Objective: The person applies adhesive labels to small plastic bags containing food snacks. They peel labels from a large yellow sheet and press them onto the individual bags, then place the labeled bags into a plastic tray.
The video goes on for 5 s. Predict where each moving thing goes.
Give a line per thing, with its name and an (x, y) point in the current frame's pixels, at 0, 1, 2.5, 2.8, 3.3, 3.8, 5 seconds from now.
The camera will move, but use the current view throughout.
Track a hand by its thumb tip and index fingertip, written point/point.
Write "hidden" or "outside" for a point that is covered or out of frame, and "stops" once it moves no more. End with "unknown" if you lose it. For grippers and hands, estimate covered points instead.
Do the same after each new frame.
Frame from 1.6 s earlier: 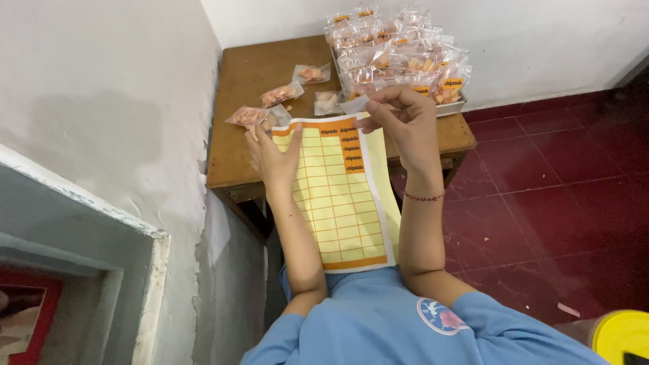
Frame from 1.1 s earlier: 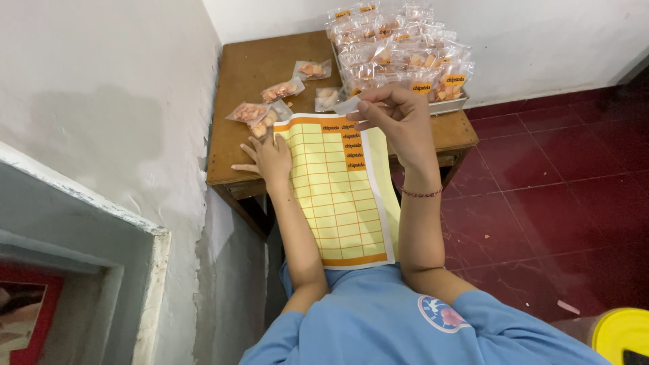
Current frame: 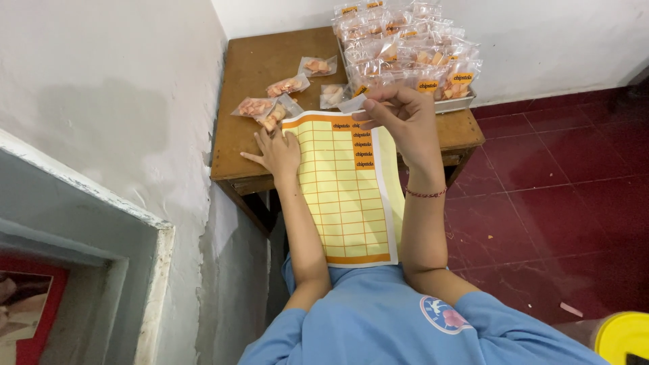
small clear snack bag: (278, 114) (284, 116) (301, 74) (331, 87) (359, 136) (342, 125) (340, 109)
orange chipstela label: (352, 103) (353, 105) (384, 66) (380, 56) (355, 89) (382, 69) (348, 111)
left hand: (288, 134)/(279, 125) (285, 128)/(285, 125) (260, 134)/(279, 108) (273, 134)/(301, 115) (339, 142)/(332, 111) (321, 122)/(324, 120) (326, 118)/(325, 94)
right hand: (364, 104)/(364, 99) (366, 105)/(366, 99) (380, 93)/(387, 75) (377, 95)/(377, 92) (355, 121)/(360, 111) (391, 84)/(415, 46) (351, 115)/(359, 110)

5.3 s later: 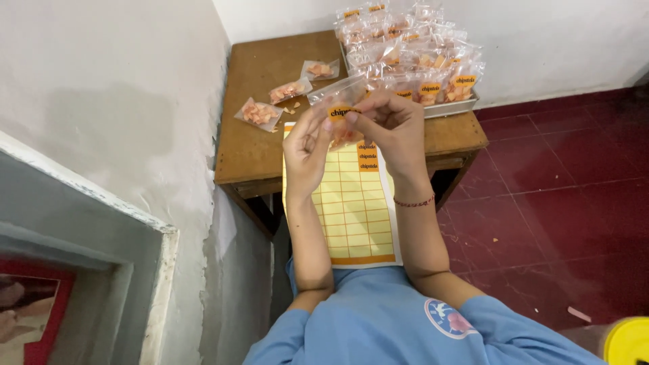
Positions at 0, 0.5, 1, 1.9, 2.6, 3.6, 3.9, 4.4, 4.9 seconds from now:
small clear snack bag: (341, 112) (342, 114) (331, 116) (333, 118) (339, 129) (449, 8) (430, 25) (421, 26) (413, 43)
orange chipstela label: (344, 113) (344, 115) (332, 119) (335, 114) (338, 120) outside (428, 20) (420, 21) (414, 38)
left hand: (325, 121)/(328, 98) (326, 127)/(328, 104) (342, 135)/(323, 105) (324, 117)/(327, 109) (318, 117)/(332, 108) (343, 107)/(351, 103) (339, 107)/(345, 112) (329, 107)/(335, 114) (314, 105)/(325, 110)
right hand: (347, 115)/(353, 109) (345, 118)/(354, 112) (335, 121)/(341, 112) (338, 112)/(352, 110) (345, 113)/(347, 112) (459, 5)/(449, 3) (440, 31)/(430, 29) (432, 27)/(428, 36) (434, 46)/(432, 51)

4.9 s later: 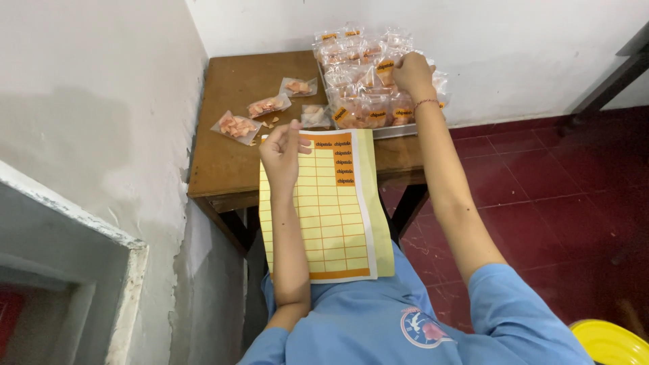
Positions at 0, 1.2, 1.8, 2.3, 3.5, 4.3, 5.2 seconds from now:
yellow label sheet: (321, 206) (322, 209) (318, 215) (318, 215) (321, 209) (327, 173) (358, 198)
small clear snack bag: (315, 116) hidden (289, 146) (300, 144) (282, 158) (301, 235) (311, 207)
orange chipstela label: (323, 144) (323, 144) (323, 144) (323, 144) (323, 144) hidden (329, 182)
left hand: (294, 123)/(304, 128) (281, 164)/(252, 141) (300, 150)/(290, 128) (232, 148)/(286, 127) (270, 144)/(270, 142) (285, 255)/(286, 220) (305, 210)/(305, 197)
right hand: (404, 73)/(402, 77) (284, 104)/(271, 77) (293, 143)/(256, 110) (322, 137)/(316, 136) (346, 166)/(351, 156) (403, 183)/(427, 182) (345, 174)/(336, 179)

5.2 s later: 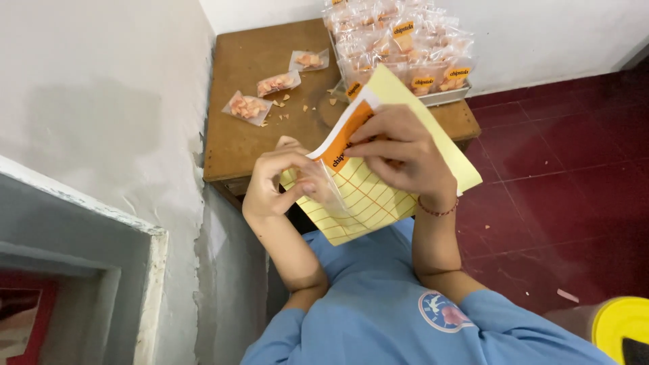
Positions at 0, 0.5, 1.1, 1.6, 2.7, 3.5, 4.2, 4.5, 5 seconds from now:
yellow label sheet: (373, 174) (362, 179) (361, 184) (369, 175) (372, 173) (314, 142) (340, 170) stops
small clear snack bag: (322, 187) (318, 186) (325, 194) (326, 192) (324, 185) (272, 168) (310, 110) (310, 114) (318, 113)
orange chipstela label: (340, 159) (330, 165) (331, 169) (343, 152) (359, 143) (388, 127) (425, 85) (398, 99) (345, 103)
left hand: (316, 190)/(317, 175) (313, 190)/(315, 173) (317, 194)/(321, 179) (318, 193)/(321, 179) (319, 188)/(320, 174) (266, 169)/(258, 162) (308, 108)/(302, 108) (301, 110)/(287, 92) (293, 113)/(316, 106)
right hand: (358, 149)/(347, 155) (331, 184)/(331, 169) (339, 179)/(337, 178) (352, 162)/(350, 161) (366, 154)/(364, 156) (413, 120)/(407, 121) (425, 108)/(424, 105) (393, 121)/(408, 99) (365, 143)/(358, 102)

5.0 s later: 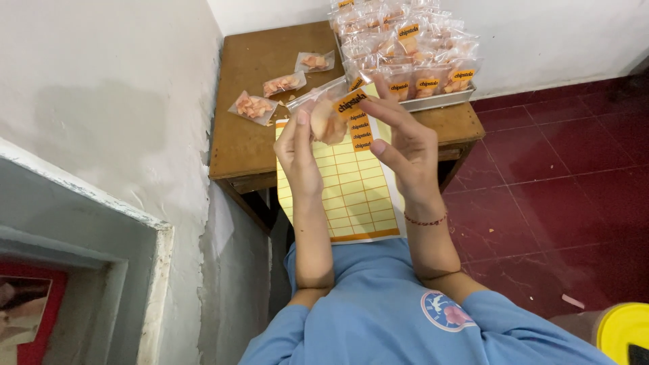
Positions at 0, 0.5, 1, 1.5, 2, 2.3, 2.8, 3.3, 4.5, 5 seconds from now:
small clear snack bag: (323, 112) (319, 110) (318, 111) (318, 110) (319, 110) (318, 110) (323, 112) (318, 119) (320, 121) (332, 121)
orange chipstela label: (351, 101) (326, 121) (327, 118) (326, 118) (326, 118) (327, 119) (331, 120) (323, 125) (325, 127) (336, 123)
left hand: (299, 111)/(322, 104) (293, 123)/(310, 106) (296, 124)/(320, 125) (295, 125)/(316, 117) (300, 128)/(310, 106) (322, 128)/(308, 107) (325, 124)/(315, 100) (309, 125)/(304, 101) (306, 135)/(311, 120) (317, 114)/(325, 94)
right hand: (370, 140)/(363, 101) (351, 148)/(340, 117) (350, 147)/(342, 116) (347, 145)/(340, 115) (345, 147)/(339, 116) (345, 148)/(341, 120) (345, 146)/(342, 122) (365, 140)/(372, 105) (330, 147)/(349, 104) (344, 131)/(341, 119)

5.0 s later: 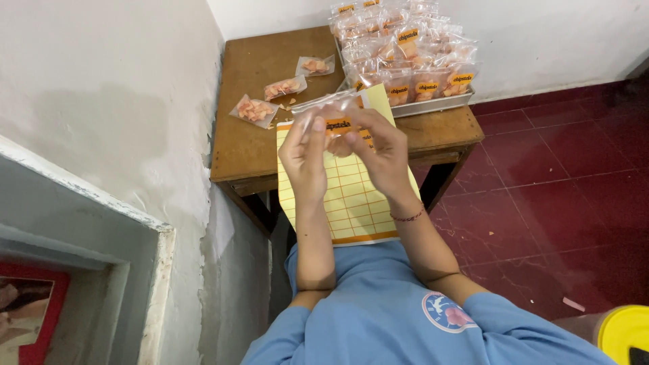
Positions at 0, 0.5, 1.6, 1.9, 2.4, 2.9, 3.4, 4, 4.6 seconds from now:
yellow label sheet: (346, 172) (346, 172) (346, 172) (346, 172) (346, 172) (346, 172) (346, 172) (346, 172) (300, 176)
small clear snack bag: (334, 124) (491, 10) (425, 51) stops
small clear snack bag: (253, 111) (253, 111) (253, 111) (253, 111) (242, 107) (219, 107) (208, 135) (242, 117) (217, 120)
orange chipstela label: (337, 126) (484, 15) (425, 47) stops
left hand: (319, 117)/(327, 97) (355, 115)/(352, 91) (319, 109)/(324, 91) (260, 126)/(251, 118) (248, 122)/(241, 122) (242, 129)/(233, 129) (188, 154)/(225, 127) (254, 129)/(241, 118) (241, 125)/(236, 124)
right hand: (345, 133)/(342, 122) (492, 22)/(503, 9) (309, 90)/(308, 83) (266, 129)/(256, 103) (257, 114)/(249, 99) (253, 111)/(241, 112) (271, 131)/(257, 141) (319, 126)/(304, 103) (301, 123)/(293, 96)

